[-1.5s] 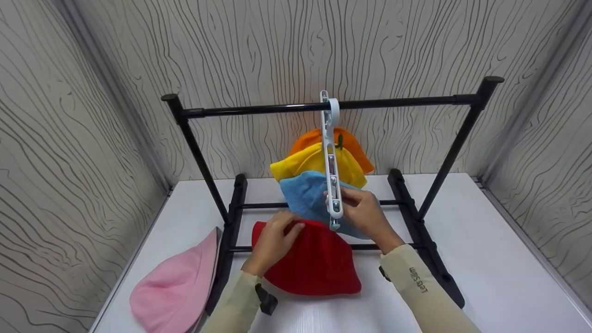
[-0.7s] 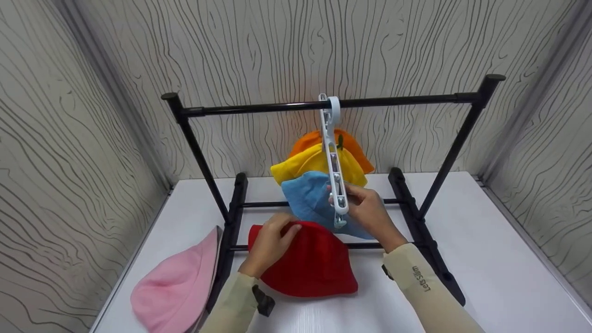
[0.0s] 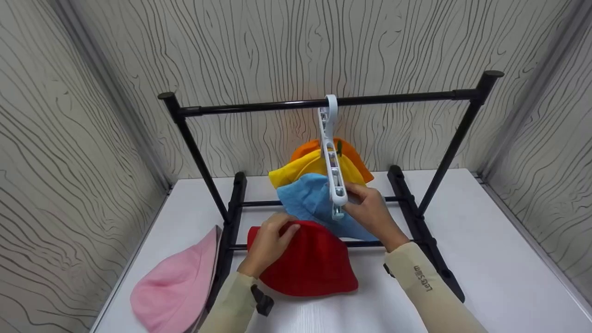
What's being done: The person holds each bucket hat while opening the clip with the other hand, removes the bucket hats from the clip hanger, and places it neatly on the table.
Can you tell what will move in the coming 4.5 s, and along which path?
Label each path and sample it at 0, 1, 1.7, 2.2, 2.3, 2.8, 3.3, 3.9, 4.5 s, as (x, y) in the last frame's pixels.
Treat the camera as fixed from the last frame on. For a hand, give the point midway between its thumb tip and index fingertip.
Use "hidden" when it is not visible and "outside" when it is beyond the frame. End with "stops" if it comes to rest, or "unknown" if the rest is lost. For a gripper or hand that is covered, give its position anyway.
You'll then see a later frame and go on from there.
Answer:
red bucket hat: (305, 259) (299, 262) (291, 264) (286, 267) (285, 267) (281, 268) (279, 269) stops
left hand: (308, 230) (296, 234) (281, 241) (273, 245) (271, 245) (265, 247) (262, 247) (261, 252) (258, 254)
right hand: (344, 199) (339, 209) (337, 217) (337, 222) (337, 222) (337, 227) (336, 231) stops

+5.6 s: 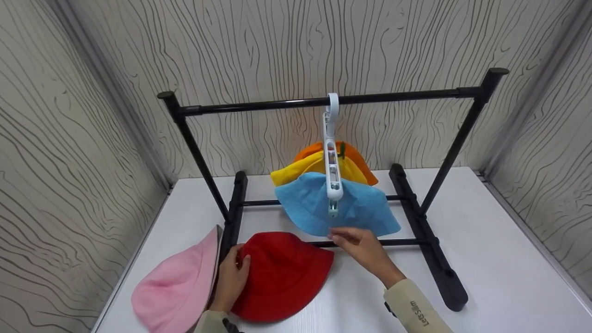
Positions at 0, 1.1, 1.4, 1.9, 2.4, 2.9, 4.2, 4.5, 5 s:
left hand: (255, 258) (253, 259) (252, 261) (251, 261) (252, 253) (260, 229) (296, 197) (303, 193) (313, 187)
right hand: (339, 242) (341, 245) (341, 247) (342, 249) (344, 249) (344, 245) (353, 227) (357, 219) (370, 204)

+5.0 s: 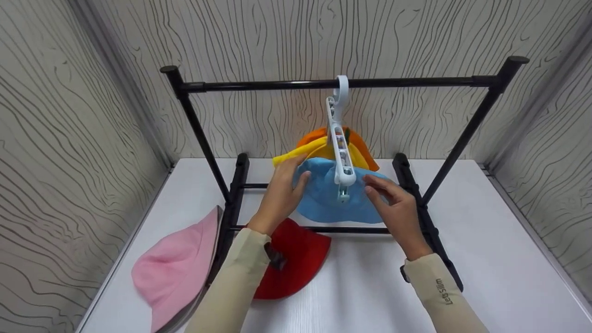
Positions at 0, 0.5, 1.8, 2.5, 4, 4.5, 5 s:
light blue bucket hat: (339, 192) (340, 193) (338, 195) (337, 196) (336, 201) stops
left hand: (316, 172) (328, 169) (347, 160) (351, 161) (350, 157) stops
right hand: (373, 192) (373, 180) (366, 178) (361, 178) stops

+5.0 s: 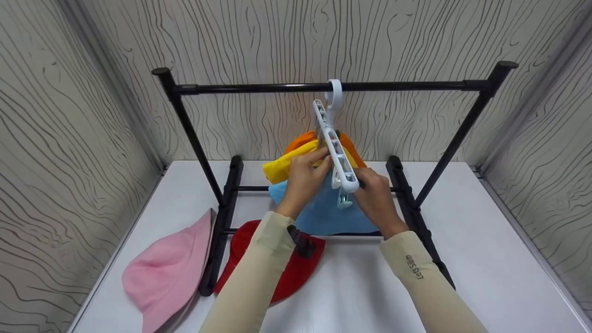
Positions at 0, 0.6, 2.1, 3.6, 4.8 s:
light blue bucket hat: (330, 207) (331, 212) (335, 217) (340, 223) (348, 242)
left hand: (341, 160) (339, 160) (342, 162) (342, 166) (330, 192)
right hand: (352, 184) (351, 187) (355, 193) (364, 202) (370, 221)

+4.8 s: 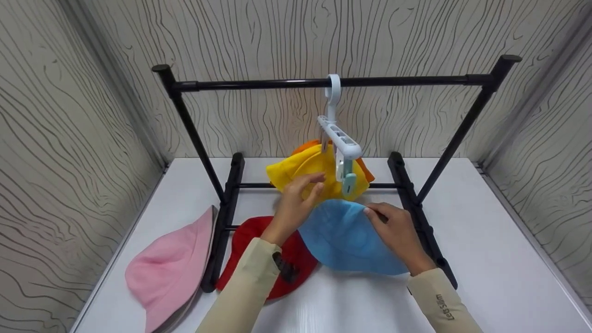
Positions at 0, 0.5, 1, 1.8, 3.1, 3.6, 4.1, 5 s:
light blue bucket hat: (350, 238) (355, 244) (360, 249) (364, 251) (366, 258) stops
left hand: (331, 188) (326, 198) (321, 206) (313, 217) (316, 233) (316, 238) (316, 241) (309, 236)
right hand: (371, 217) (375, 224) (382, 226) (389, 224) (392, 230) (394, 234) (395, 240) (396, 239)

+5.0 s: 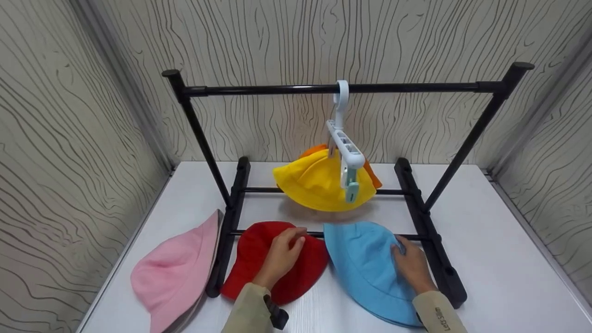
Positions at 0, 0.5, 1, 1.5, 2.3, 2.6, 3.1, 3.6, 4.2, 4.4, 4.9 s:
left hand: (315, 243) (310, 228) (310, 214) (313, 202) (316, 184) (320, 175) (327, 164) (331, 156) (332, 148) (334, 148) (337, 147)
right hand: (403, 247) (400, 234) (394, 221) (387, 209) (377, 190) (374, 184) (369, 178) (363, 171) (359, 166) stops

